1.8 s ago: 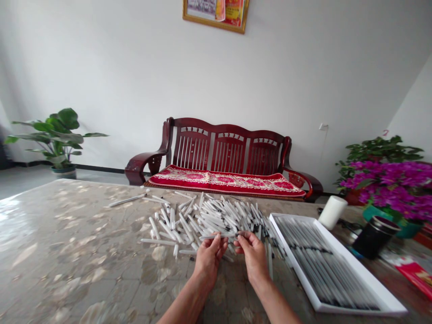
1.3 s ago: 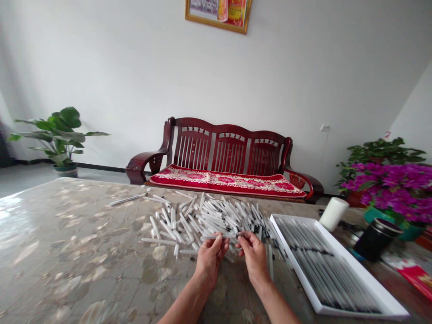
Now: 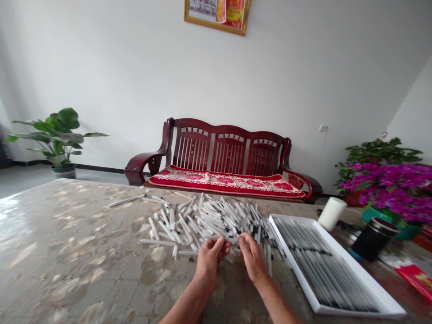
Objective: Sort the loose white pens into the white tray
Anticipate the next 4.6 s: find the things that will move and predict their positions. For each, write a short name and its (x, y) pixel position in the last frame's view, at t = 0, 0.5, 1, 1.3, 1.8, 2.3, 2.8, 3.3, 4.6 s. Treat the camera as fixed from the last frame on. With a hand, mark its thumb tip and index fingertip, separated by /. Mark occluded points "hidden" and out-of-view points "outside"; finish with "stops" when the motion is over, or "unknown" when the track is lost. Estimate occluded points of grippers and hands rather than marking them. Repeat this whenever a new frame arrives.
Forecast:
translucent white pen: (224, 239) (225, 241) (230, 240) (233, 266) (246, 248) (233, 241) (233, 240) (230, 239) (256, 227)
left hand: (227, 236)/(223, 239) (228, 237)/(224, 241) (234, 242)/(232, 243) (237, 251)/(238, 270) (216, 231)/(212, 237) (223, 236)/(219, 239) (222, 236)/(218, 239) (226, 238)/(222, 239) (228, 239)/(225, 240)
right hand: (239, 237)/(237, 248) (240, 237)/(238, 250) (247, 236)/(247, 251) (246, 238)/(246, 252) (243, 248)/(238, 247) (242, 242)/(237, 241) (242, 242)/(237, 241) (241, 243)/(235, 243) (262, 220)/(259, 223)

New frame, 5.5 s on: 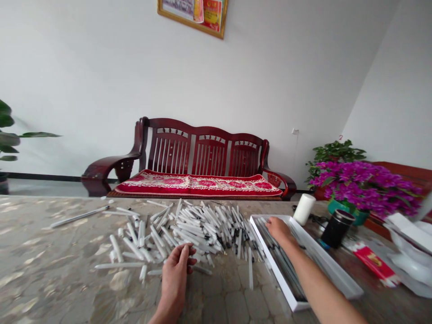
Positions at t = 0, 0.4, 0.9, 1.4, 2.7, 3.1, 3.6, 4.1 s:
translucent white pen: hidden hidden hidden (191, 252) (180, 249) (187, 251) (190, 247) (191, 247)
thin black pen refill: hidden hidden hidden (226, 255) (220, 264) (217, 262) hidden hidden
left hand: (192, 243)/(193, 246) (199, 253)/(201, 257) (202, 249)/(204, 255) (202, 247)/(202, 255) (186, 245)/(186, 247) (194, 243)/(193, 250) (194, 246)/(194, 246) (196, 247)/(194, 248)
right hand: (266, 223)/(266, 225) (242, 250)/(235, 255) (242, 249)/(237, 256) (228, 257)/(221, 255) (230, 272)/(218, 268) (232, 268)/(218, 266) (238, 239)/(233, 238) (239, 251)/(236, 254)

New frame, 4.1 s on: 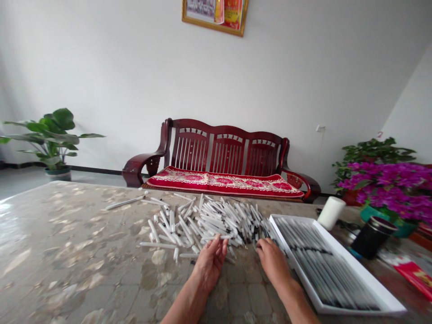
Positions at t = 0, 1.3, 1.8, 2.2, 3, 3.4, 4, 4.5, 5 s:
translucent white pen: (215, 238) (222, 243) (224, 242) (224, 243) (225, 242) (226, 244) (226, 243) (237, 254) (238, 244)
left hand: (220, 237)/(218, 238) (231, 241)/(226, 242) (233, 242)/(227, 244) (234, 243)/(229, 244) (234, 242)/(228, 245) (235, 243)/(230, 246) (236, 244)/(232, 247) (240, 247)/(246, 268) (220, 233)/(218, 234)
right hand: (260, 247)/(256, 250) (242, 244)/(242, 244) (241, 244)/(240, 250) (242, 243)/(241, 254) (243, 244)/(243, 258) (244, 243)/(243, 258) (243, 241)/(243, 260) (249, 246)/(255, 265) (239, 252)/(233, 245)

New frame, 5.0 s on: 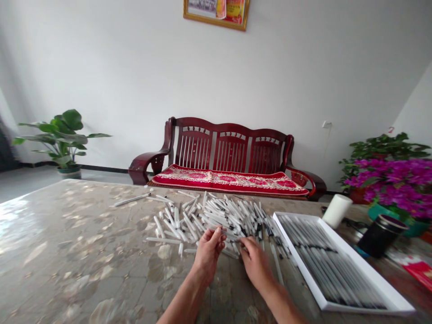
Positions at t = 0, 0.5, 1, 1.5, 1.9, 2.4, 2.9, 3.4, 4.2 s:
translucent white pen: (241, 240) (241, 241) (242, 238) (242, 238) (240, 238) (234, 238) (236, 241) (249, 234) (330, 224)
left hand: (224, 229)/(221, 231) (223, 229)/(220, 232) (228, 233)/(224, 235) (228, 232)/(224, 236) (230, 234)/(225, 236) (231, 235)/(228, 237) (236, 240)/(232, 241) (242, 245)/(237, 241) (244, 249)/(240, 249)
right hand: (242, 248)/(236, 241) (248, 253)/(238, 251) (249, 245)/(244, 237) (249, 240)/(247, 233) (250, 238)/(250, 238) (245, 241)/(244, 242) (246, 245)/(247, 249) (257, 233)/(254, 232) (321, 220)/(323, 227)

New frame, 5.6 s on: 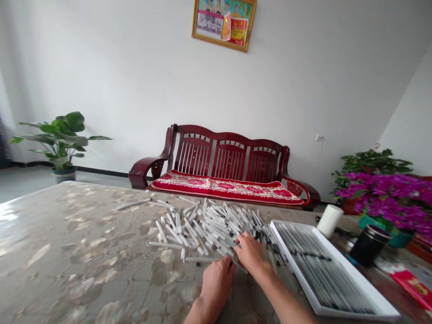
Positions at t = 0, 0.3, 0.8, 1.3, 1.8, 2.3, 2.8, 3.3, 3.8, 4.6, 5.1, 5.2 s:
translucent white pen: hidden hidden (227, 248) (219, 241) (220, 242) (219, 241) (213, 237) (211, 237) (222, 238) (220, 241) stops
thin black pen refill: hidden hidden hidden hidden hidden hidden (259, 238) (243, 243) (241, 244) hidden hidden hidden
left hand: (231, 264)/(233, 272) (232, 260)/(234, 267) (231, 244)/(230, 251) (223, 240)/(223, 244) (226, 236)/(223, 244) (227, 236)/(224, 244) (220, 233)/(218, 240) (216, 234)/(216, 240) (228, 235)/(225, 242) stops
right hand: (238, 246)/(236, 243) (245, 249)/(242, 248) (237, 251)/(235, 251) (251, 248)/(245, 243) (248, 250)/(245, 247) (252, 246)/(250, 249) (269, 241)/(267, 243) (260, 244)/(258, 248) (252, 246)/(250, 249) (260, 240)/(258, 241) (254, 247)/(252, 247) (254, 247)/(252, 249)

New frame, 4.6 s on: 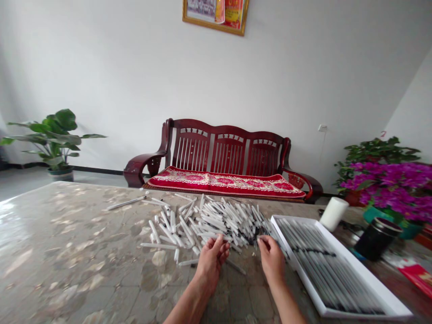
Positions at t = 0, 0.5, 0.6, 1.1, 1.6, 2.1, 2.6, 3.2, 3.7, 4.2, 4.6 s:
translucent white pen: (216, 240) (218, 241) (218, 241) (220, 240) (224, 239) (224, 241) (225, 242) stops
left hand: (226, 234)/(222, 241) (227, 234)/(223, 241) (227, 235)/(223, 242) (229, 237)/(225, 240) (229, 239)/(226, 240) (231, 240)/(226, 241) (234, 242)/(229, 244) (236, 243)/(231, 246) stops
right hand: (259, 238)/(258, 239) (254, 244)/(251, 244) (254, 244)/(252, 246) (247, 240)/(244, 239) (241, 242)/(240, 240) (241, 243)/(239, 241) (243, 243)/(240, 249) (245, 242)/(241, 253) (245, 243)/(240, 249) (244, 243)/(241, 249) (243, 243)/(241, 252)

